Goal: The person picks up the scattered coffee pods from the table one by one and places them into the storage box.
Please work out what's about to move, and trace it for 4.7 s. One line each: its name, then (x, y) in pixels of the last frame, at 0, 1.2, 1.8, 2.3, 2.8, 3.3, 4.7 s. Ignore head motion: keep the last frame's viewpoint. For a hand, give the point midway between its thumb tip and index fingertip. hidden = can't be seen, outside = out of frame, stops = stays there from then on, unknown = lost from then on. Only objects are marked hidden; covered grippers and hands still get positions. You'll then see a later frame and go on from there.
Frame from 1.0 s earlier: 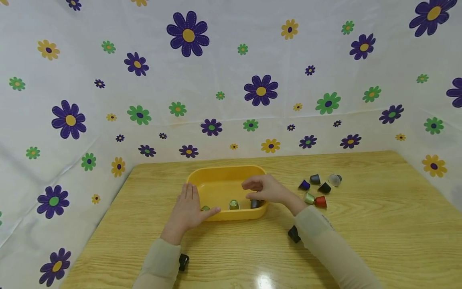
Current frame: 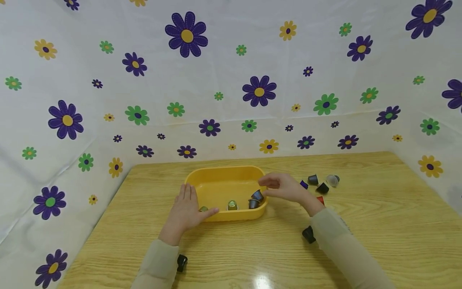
right hand: (252, 185) (276, 182) (289, 181) (299, 182) (304, 187) (304, 192) (306, 197)

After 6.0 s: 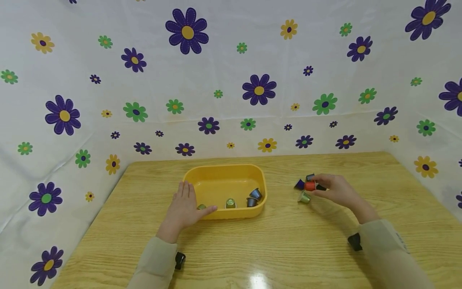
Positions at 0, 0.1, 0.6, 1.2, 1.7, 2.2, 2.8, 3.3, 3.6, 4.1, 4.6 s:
red coffee pod: (310, 186) (310, 185) (300, 184) (288, 183) (280, 184) (270, 184) (256, 185) (246, 186) (241, 187) (239, 189) (241, 201)
right hand: (299, 183) (298, 182) (290, 180) (278, 180) (271, 181) (261, 181) (249, 183) (239, 183) (234, 184) stops

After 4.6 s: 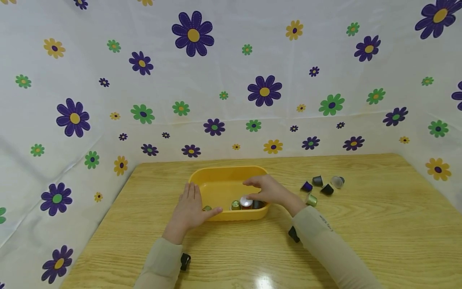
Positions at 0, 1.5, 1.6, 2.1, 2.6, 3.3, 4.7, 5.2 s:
right hand: (237, 188) (253, 184) (255, 183) (266, 181) (278, 180) (295, 180) (319, 169) (325, 169)

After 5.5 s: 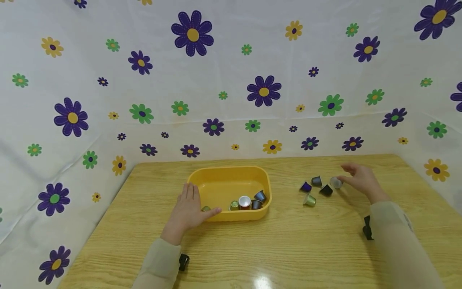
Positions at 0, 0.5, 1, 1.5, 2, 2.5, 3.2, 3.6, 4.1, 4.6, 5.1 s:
gray coffee pod with a pale lid: (336, 182) (337, 183) (336, 182) (337, 183) (336, 180) (330, 172) (312, 175) (298, 175) (282, 174) (266, 174) (256, 174)
right hand: (325, 169) (323, 173) (321, 178) (322, 179) (320, 176) (316, 170) (299, 172) (287, 173) (271, 173) (255, 173) (246, 173)

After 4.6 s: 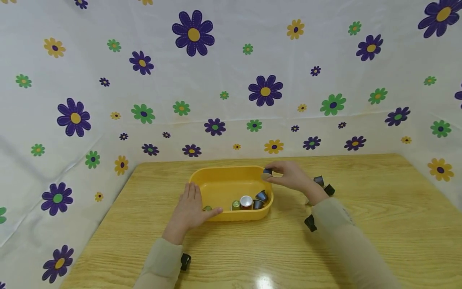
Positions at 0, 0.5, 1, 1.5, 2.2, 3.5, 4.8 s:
gray coffee pod with a pale lid: (267, 173) (258, 173) (253, 175) (256, 186) stops
right hand: (256, 173) (247, 172) (243, 174) (243, 174) (250, 175) (282, 176) (314, 180)

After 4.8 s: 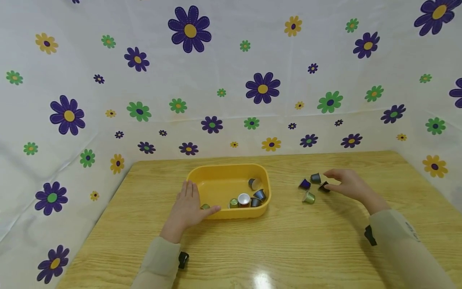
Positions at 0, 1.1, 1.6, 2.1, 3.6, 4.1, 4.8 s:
black coffee pod: (324, 188) (324, 188) (325, 187) (325, 187) (326, 182) (317, 176) (310, 169)
right hand: (311, 178) (311, 181) (310, 183) (309, 185) (310, 179) (303, 173) (295, 167)

